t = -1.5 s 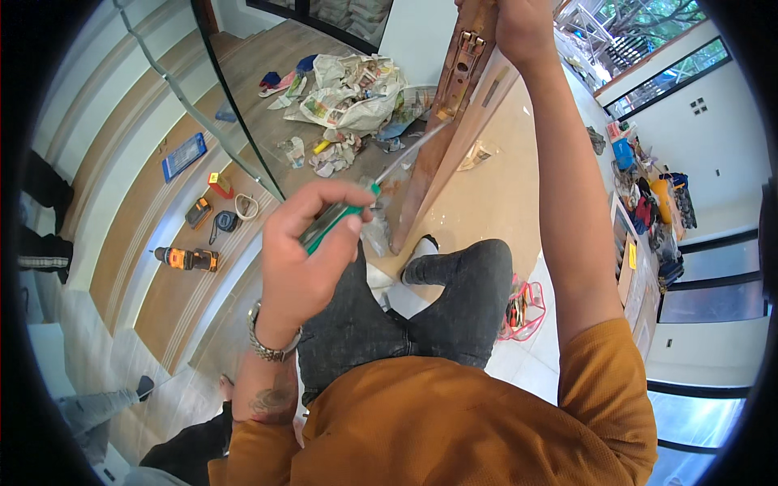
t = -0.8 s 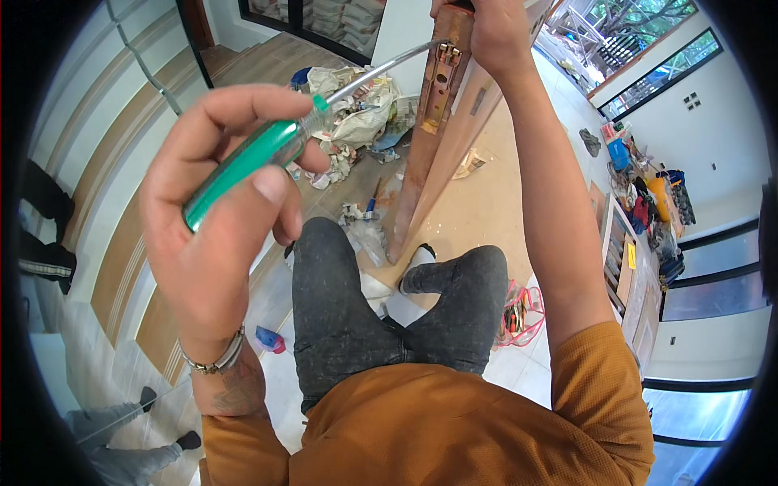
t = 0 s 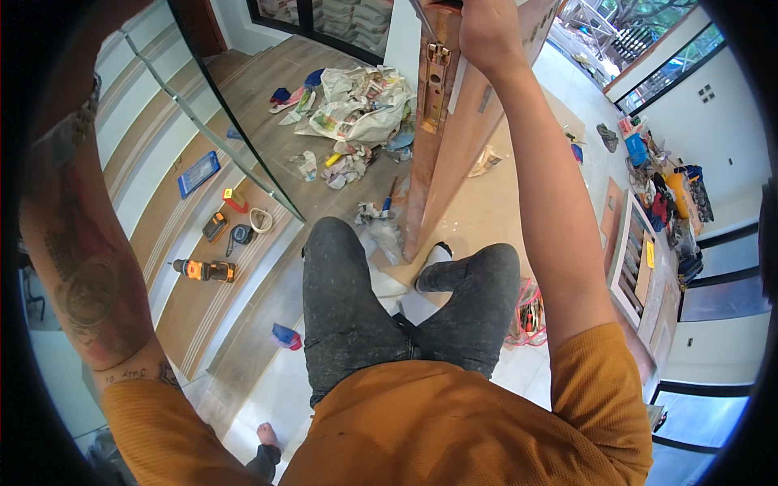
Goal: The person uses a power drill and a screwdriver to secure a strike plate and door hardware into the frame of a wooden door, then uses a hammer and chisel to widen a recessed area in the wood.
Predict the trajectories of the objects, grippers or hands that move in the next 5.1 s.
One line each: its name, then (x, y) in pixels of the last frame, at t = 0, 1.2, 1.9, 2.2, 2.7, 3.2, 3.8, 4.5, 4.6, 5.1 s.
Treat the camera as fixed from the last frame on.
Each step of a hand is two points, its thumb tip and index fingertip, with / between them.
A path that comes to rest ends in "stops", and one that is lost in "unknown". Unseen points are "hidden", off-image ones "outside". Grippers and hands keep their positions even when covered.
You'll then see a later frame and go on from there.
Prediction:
green-handled screwdriver: (422, 17) (433, 26) (379, 37) (150, 21) hidden hidden hidden (279, 362) (278, 356) (282, 341)
brass flush bolt plate: (434, 87) (434, 87) (415, 80) (361, 204) (327, 232) (409, 135) (379, 144) (267, 304) (267, 297) (271, 282)
left hand: (204, 249)/(202, 232) (272, 424)/(269, 423) (207, 291)/(202, 281) outside (322, 297)/(306, 277) (395, 188)/(379, 184) (341, 178)/(332, 161) (270, 308)/(272, 318) (271, 303)/(273, 312) (272, 288)/(274, 296)
right hand: outside/(447, 8) outside/(441, 5) (416, 78)/(488, 32) (373, 153)/(378, 108) (299, 228)/(293, 245) (389, 159)/(401, 151) (408, 154)/(414, 144) (396, 127)/(432, 83) (395, 124)/(429, 82) (401, 120)/(431, 79)

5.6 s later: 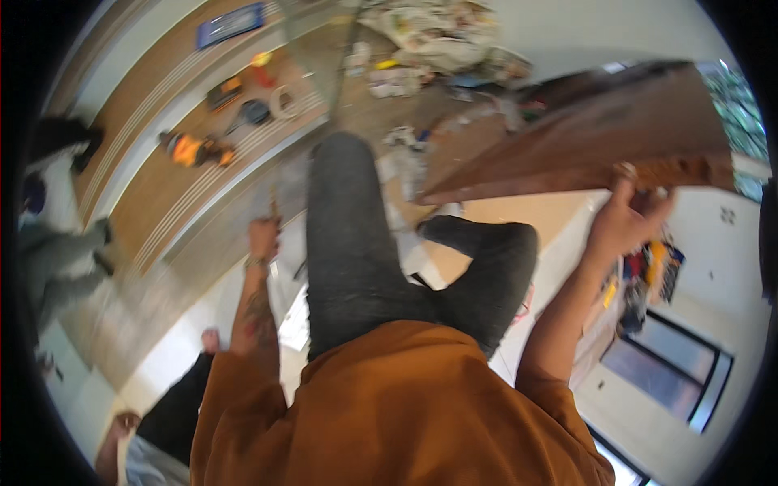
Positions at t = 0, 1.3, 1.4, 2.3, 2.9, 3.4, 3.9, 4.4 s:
green-handled screwdriver: hidden hidden hidden (550, 293) (579, 256) (561, 236) (495, 266) (522, 247)
brass flush bolt plate: (274, 207) (236, 149) stops
left hand: (275, 221)/(272, 231) (247, 173)/(235, 171) (244, 196)/(232, 183) (536, 329)/(537, 302) (565, 282)/(573, 254) (544, 262)/(555, 232) (474, 285)/(478, 261) (449, 134)/(442, 125)
right hand: (625, 169)/(660, 173) (618, 149)/(656, 151) (619, 149)/(659, 143) (470, 246)/(464, 239) (460, 243)/(455, 237) (449, 236)/(445, 231) (493, 262)/(477, 256) (550, 219)/(533, 238)

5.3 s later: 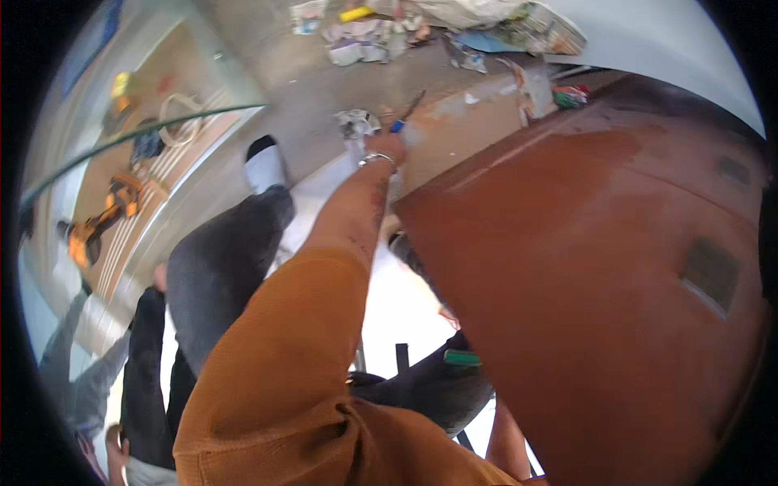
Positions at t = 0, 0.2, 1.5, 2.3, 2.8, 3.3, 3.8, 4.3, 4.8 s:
green-handled screwdriver: (472, 360) (481, 372) (532, 353) hidden hidden hidden hidden hidden hidden
blue-handled chisel: (400, 123) (362, 139) outside outside outside (453, 452) (463, 467) (473, 480) (463, 452)
metal claw hammer: hidden hidden hidden (233, 372) (233, 372) hidden hidden hidden (191, 319)
left hand: (393, 150)/(389, 147) (391, 190)/(384, 176) outside outside outside (154, 296)/(154, 291) (175, 264)/(177, 260) (169, 262)/(170, 256) (203, 353)/(201, 341)
right hand: (515, 374)/(509, 368) (524, 382)/(511, 373) (517, 368)/(508, 363) outside outside (442, 457)/(439, 462) outside (454, 478)/(447, 478) (442, 469)/(446, 466)

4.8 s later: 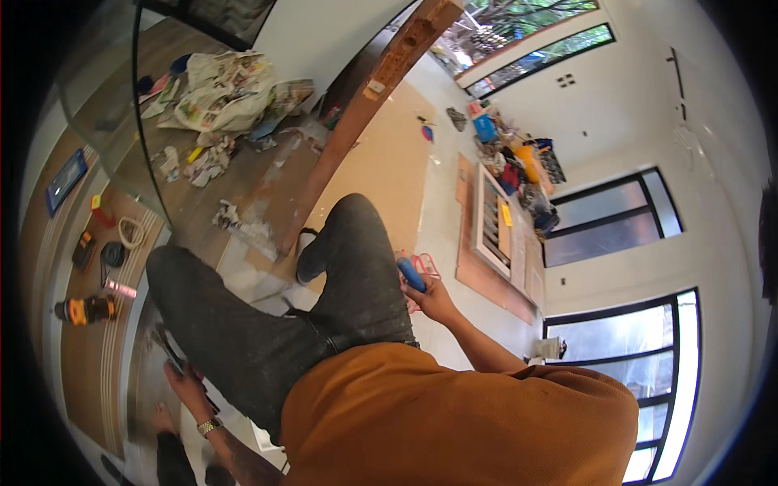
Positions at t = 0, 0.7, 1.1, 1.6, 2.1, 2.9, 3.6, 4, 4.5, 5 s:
blue-handled chisel: (413, 278) (381, 276) (383, 270) (376, 271) (290, 194) (295, 117) (287, 124) stops
metal claw hammer: (174, 355) (222, 298) (223, 292) (217, 289) (218, 287) (222, 280) (221, 280) (221, 280) (214, 280) (162, 419)
left hand: (186, 358)/(184, 358) (227, 310)/(214, 305) (230, 301)/(219, 294) (224, 297)/(214, 290) (223, 297)/(210, 290) (232, 288)/(220, 283) (231, 287)/(219, 281) (231, 287)/(219, 283) (227, 286)/(214, 278) (245, 380)/(224, 308)
right hand: (403, 291)/(412, 294) (379, 281)/(389, 277) (383, 274)/(391, 270) (374, 267)/(389, 265) (307, 164)/(326, 151) (322, 90)/(339, 88) (311, 101)/(330, 89) (319, 94)/(334, 88) (313, 98)/(331, 91) (303, 99)/(333, 89)

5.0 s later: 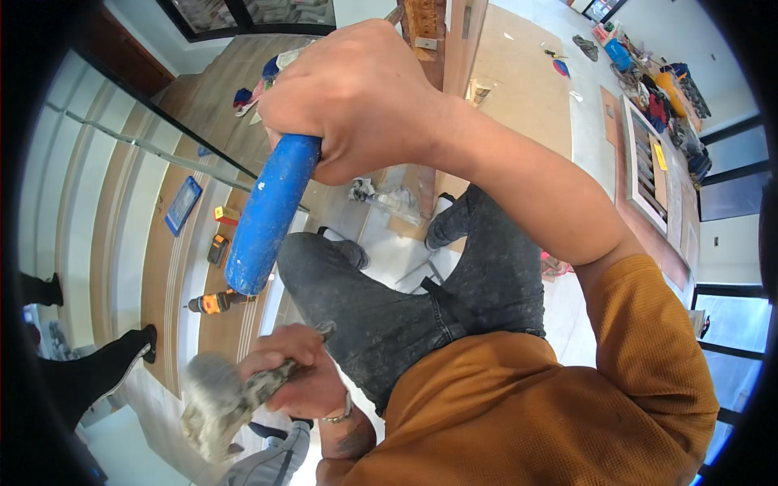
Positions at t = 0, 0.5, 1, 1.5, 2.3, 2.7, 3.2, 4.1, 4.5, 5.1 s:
blue-handled chisel: (280, 194) (291, 196) (293, 196) (304, 198) (350, 212) (359, 259) (368, 229) (417, 203) (470, 186) (467, 198)
metal claw hammer: (241, 396) (267, 362) (269, 390) (282, 363) (344, 422) (324, 437) (304, 462) outside outside outside
left hand: (264, 399)/(268, 344) (311, 379)/(303, 326) (313, 385)/(303, 334) (324, 375)/(315, 329) (379, 406)/(358, 350) (354, 427)/(335, 387) (356, 462)/(329, 405) (424, 478)/(378, 425) (441, 484)/(393, 433) (463, 463)/(424, 403)
right hand: (294, 149)/(314, 131) (315, 139)/(309, 134) (311, 149)/(325, 134) (320, 140)/(317, 138) (331, 142)/(365, 125) (352, 186)/(386, 157) (299, 170)/(377, 134) (366, 138)/(425, 110) (411, 65)/(494, 93) (408, 150)/(479, 123)

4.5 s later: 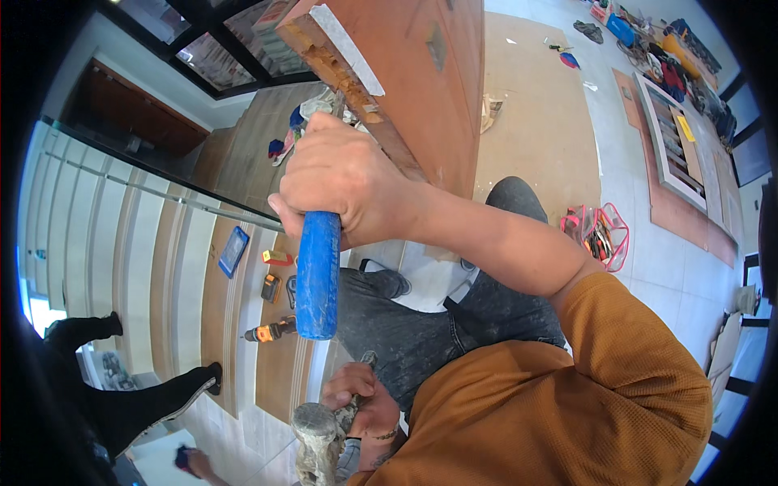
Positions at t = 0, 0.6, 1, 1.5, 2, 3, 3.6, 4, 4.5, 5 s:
blue-handled chisel: (319, 256) (331, 259) (327, 255) (318, 258) (308, 252) (343, 317) (337, 316) (339, 300) (316, 311) (330, 292)
metal claw hammer: (323, 437) (350, 435) (352, 396) (338, 414) (317, 410) (369, 395) (340, 353) (333, 342) (325, 339) (325, 336)
left hand: (361, 434)/(340, 394) (380, 424)/(362, 378) (370, 385)/(356, 354) (370, 397)/(348, 359) (351, 396)/(341, 363) (370, 403)/(351, 389) (346, 358)/(336, 360) (340, 347)/(331, 349) (332, 346)/(323, 348) (333, 344)/(323, 346)
right hand: (287, 210)/(320, 211) (308, 239)/(316, 228) (304, 231)/(317, 220) (299, 230)/(316, 217) (293, 228)/(312, 214) (283, 285)/(310, 295) (288, 282)/(309, 280) (297, 259)/(309, 256) (281, 266)/(296, 268) (294, 252)/(307, 250)

